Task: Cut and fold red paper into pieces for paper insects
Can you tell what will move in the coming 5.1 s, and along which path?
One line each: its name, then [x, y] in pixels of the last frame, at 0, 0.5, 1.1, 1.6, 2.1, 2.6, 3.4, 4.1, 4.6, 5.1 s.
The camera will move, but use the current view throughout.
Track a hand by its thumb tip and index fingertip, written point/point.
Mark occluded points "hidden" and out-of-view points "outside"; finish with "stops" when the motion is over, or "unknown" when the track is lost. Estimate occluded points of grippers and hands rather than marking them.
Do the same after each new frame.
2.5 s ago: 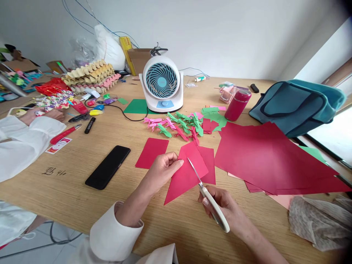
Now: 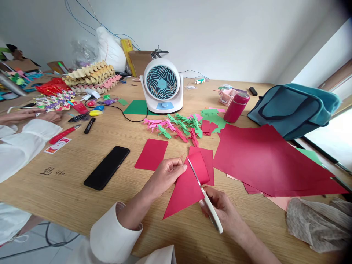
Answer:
white-handled scissors: [206, 197] [206, 195] [209, 192] [231, 176] [243, 169] [284, 205] [300, 224] stops
folded red paper triangle: [185, 191] [185, 193] [183, 186] [175, 166] [168, 166] [158, 168] stops
small red paper strip: hidden hidden [206, 173] [206, 173] [206, 173] [206, 173] [208, 177] [213, 138] [209, 130] [209, 130]
red paper rectangle: [207, 163] [207, 163] [207, 163] [207, 163] [207, 163] [207, 163] [207, 163] [207, 163] [207, 163] [184, 182]
left hand: [188, 165]/[178, 175] [190, 167]/[180, 177] [185, 161]/[174, 171] [172, 150]/[175, 142] [191, 169]/[185, 153] [188, 163]/[187, 154] [186, 165]/[190, 164] [186, 165]/[189, 164] [188, 169]/[191, 164] [190, 172]/[192, 163]
right hand: [196, 202]/[206, 210] [197, 202]/[206, 208] [199, 194]/[206, 203] [223, 177]/[223, 184] [238, 172]/[242, 178] [283, 211]/[283, 207] [208, 174]/[208, 162] [214, 135]/[218, 136] [201, 152]/[204, 147] [196, 163]/[202, 155]

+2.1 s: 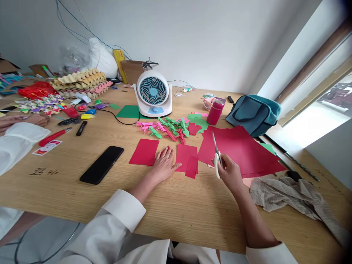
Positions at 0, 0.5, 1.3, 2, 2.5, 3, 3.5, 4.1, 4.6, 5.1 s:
white-handled scissors: [217, 156] [247, 182] [257, 192] stops
folded red paper triangle: [159, 156] [152, 157] stops
small red paper strip: [192, 166] [192, 166] [194, 169] [197, 137] [194, 131] stops
red paper rectangle: [185, 158] [185, 158] [185, 158] [185, 158] [185, 158] [183, 167] [181, 168] [179, 199] [185, 220] [194, 142]
left hand: [179, 163]/[174, 151] [176, 158]/[176, 151] [175, 160]/[178, 159] [175, 160]/[177, 158] [177, 163]/[179, 159] [179, 165]/[180, 157] [179, 162]/[182, 152] [154, 150]/[149, 142] [155, 149]/[153, 141] [171, 149]/[176, 148]
right hand: [214, 160]/[217, 165] [247, 187]/[248, 186] [193, 166]/[193, 156] [197, 134]/[201, 136] [187, 148]/[190, 145] [184, 158]/[188, 151] [179, 181]/[180, 164] [180, 237]/[176, 199] [202, 238]/[183, 225] [204, 149]/[201, 149]

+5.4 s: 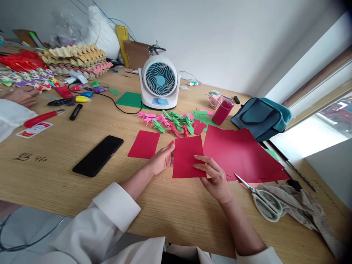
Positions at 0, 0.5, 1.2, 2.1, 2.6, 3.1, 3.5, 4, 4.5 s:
red paper rectangle: [189, 157] [186, 160] [184, 158] [181, 166] [180, 171] [181, 178] [179, 182] [180, 176] [181, 174]
left hand: [175, 144]/[183, 149] [182, 153]/[182, 148] [181, 151]/[179, 147] [177, 152]/[177, 144] [182, 160]/[183, 158] [181, 161]/[181, 165] [179, 163]/[181, 167] [179, 161]/[181, 165] [179, 161]/[185, 167]
right hand: [204, 173]/[193, 167] [197, 171]/[193, 165] [199, 172]/[193, 167] [200, 176]/[199, 172] [199, 175]/[199, 175] [197, 180]/[192, 177] [197, 188]/[190, 184] [200, 180]/[201, 181] [197, 171]/[200, 175]

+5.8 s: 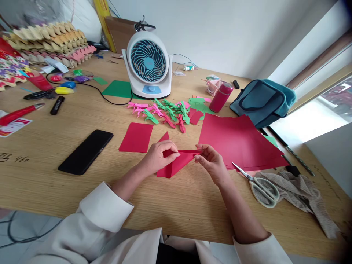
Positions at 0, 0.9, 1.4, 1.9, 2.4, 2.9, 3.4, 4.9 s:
red paper rectangle: [177, 163] [183, 161] [183, 161] [184, 161] [184, 161] [184, 159] [183, 158] [178, 176]
left hand: [179, 153]/[176, 156] [181, 157]/[178, 160] [182, 158]/[179, 161] [182, 159]/[179, 161] [183, 159]/[179, 162] [182, 157]/[178, 159] [180, 153]/[176, 156] [182, 166]/[181, 167]
right hand: [195, 156]/[197, 148] [202, 150]/[200, 149] [203, 150]/[203, 149] [205, 151]/[205, 151] [206, 150]/[206, 150] [207, 150]/[207, 151] [205, 150]/[206, 152] [203, 173]/[195, 174]

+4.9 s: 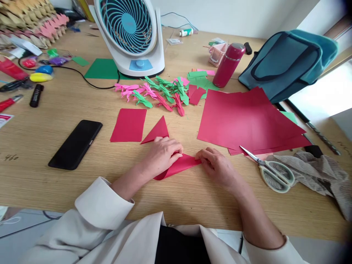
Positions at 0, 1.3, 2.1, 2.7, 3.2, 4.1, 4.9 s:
red paper rectangle: [177, 165] [173, 161] stops
left hand: [181, 154]/[180, 156] [189, 188]/[193, 161] [187, 186]/[193, 162] [189, 188]/[193, 162] [190, 188]/[192, 162] [191, 193]/[189, 162] [193, 197]/[187, 162]
right hand: [205, 160]/[196, 161] [204, 176]/[195, 162] [197, 186]/[196, 167] [199, 181]/[195, 163] [194, 182]/[195, 163] [194, 183]/[190, 167] [193, 185]/[187, 168]

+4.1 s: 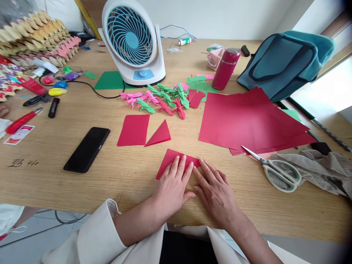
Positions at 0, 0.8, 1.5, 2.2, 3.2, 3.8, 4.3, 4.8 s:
red paper rectangle: [174, 161] [176, 161] [176, 164] [175, 190] [172, 173] [181, 123] [198, 141] [189, 131]
left hand: [195, 193]/[192, 164] [196, 197]/[190, 163] [178, 205]/[176, 172] [166, 220]/[170, 198] [173, 166]/[169, 169] [163, 124]/[167, 123] [179, 150]/[188, 147] [174, 132]/[175, 125]
right hand: [197, 184]/[192, 168] [196, 185]/[190, 169] [194, 186]/[198, 166] [197, 220]/[198, 198] [190, 176]/[194, 183] [218, 124]/[203, 135] [216, 130]/[206, 147] [196, 140]/[193, 144]

